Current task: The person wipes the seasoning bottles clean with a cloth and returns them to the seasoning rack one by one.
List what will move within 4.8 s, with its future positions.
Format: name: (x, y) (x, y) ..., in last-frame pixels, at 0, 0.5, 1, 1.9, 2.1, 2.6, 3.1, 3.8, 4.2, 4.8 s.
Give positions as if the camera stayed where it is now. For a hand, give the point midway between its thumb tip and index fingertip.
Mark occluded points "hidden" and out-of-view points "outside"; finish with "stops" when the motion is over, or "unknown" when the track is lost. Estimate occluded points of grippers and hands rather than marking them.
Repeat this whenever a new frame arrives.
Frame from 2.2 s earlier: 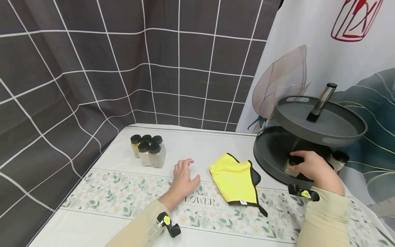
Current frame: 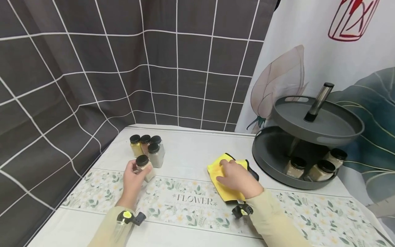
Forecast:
yellow cleaning cloth: (226, 178) (226, 176) (226, 178) (215, 179) (216, 181) (216, 179) (218, 184) (218, 183) (218, 183) (220, 177)
black-lidded jar of beige seasoning: (145, 167) (183, 176) (200, 171) (199, 172) (199, 172) (202, 170) (204, 170) (204, 170) (204, 169) (203, 172)
left hand: (149, 163) (188, 176) (205, 171) (207, 171) (207, 172) (208, 173) (208, 174) (208, 174) (208, 173) (204, 172)
right hand: (223, 171) (217, 173) (218, 165) (207, 162) (206, 165) (212, 163) (216, 170) (217, 169) (217, 173) (222, 165)

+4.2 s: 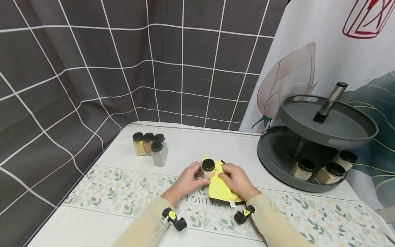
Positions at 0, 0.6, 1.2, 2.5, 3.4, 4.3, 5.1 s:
yellow cleaning cloth: (222, 184) (224, 177) (221, 180) (220, 183) (223, 175) (220, 183) (221, 185)
right hand: (221, 174) (227, 165) (223, 167) (221, 171) (230, 164) (222, 170) (222, 175)

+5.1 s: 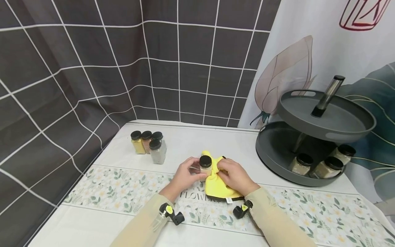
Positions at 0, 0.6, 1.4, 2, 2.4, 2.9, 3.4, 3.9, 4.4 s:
yellow cleaning cloth: (219, 181) (223, 173) (219, 179) (218, 180) (222, 178) (219, 174) (224, 172) stops
black-lidded jar of beige seasoning: (206, 166) (205, 170) (205, 166) (204, 165) (201, 164) (194, 157) (199, 160) (264, 135) (274, 143)
left hand: (208, 169) (206, 168) (207, 168) (207, 168) (203, 163) (198, 160) (201, 161) stops
right hand: (221, 172) (229, 163) (220, 167) (221, 170) (223, 166) (210, 154) (203, 155) (265, 131) (280, 139)

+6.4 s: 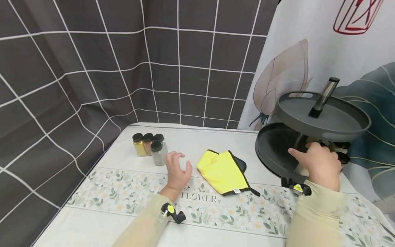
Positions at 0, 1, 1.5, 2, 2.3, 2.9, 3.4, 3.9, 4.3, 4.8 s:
yellow cleaning cloth: (223, 172) (223, 172) (218, 172) (219, 174) (221, 176) (217, 177) (212, 181) (218, 178) (223, 186) (221, 179)
black-lidded jar of gray-white seasoning: (158, 154) (179, 160) (189, 167) (191, 168) (196, 169) (200, 170) (195, 171) (202, 169) stops
left hand: (187, 159) (182, 161) (191, 168) (193, 168) (199, 170) (207, 172) stops
right hand: (299, 151) (226, 161) (208, 166) (211, 168) (216, 159) (209, 159) (204, 162) (214, 159) (214, 170) (217, 164)

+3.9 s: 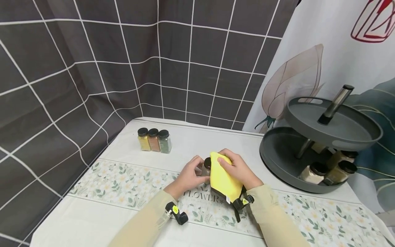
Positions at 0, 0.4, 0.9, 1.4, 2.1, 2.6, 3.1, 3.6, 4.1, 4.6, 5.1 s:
yellow cleaning cloth: (225, 178) (228, 187) (227, 180) stops
right hand: (220, 159) (218, 170) (222, 165) (224, 168) (230, 167) (227, 168) (222, 169) (222, 175) (222, 175) (222, 175) (226, 169)

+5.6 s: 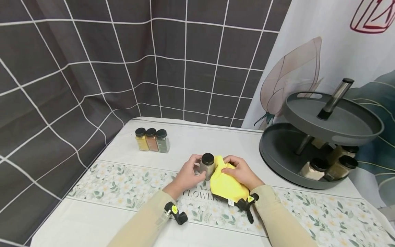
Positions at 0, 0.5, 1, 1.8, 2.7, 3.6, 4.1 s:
black-lidded jar of gray-white seasoning: (207, 166) (208, 166) (208, 164) (209, 166) (207, 166) (201, 162) (198, 154)
left hand: (207, 166) (208, 164) (209, 166) (209, 166) (209, 166) (204, 159) (199, 152)
right hand: (224, 167) (222, 169) (223, 170) (224, 171) (222, 173) (221, 174) (216, 168)

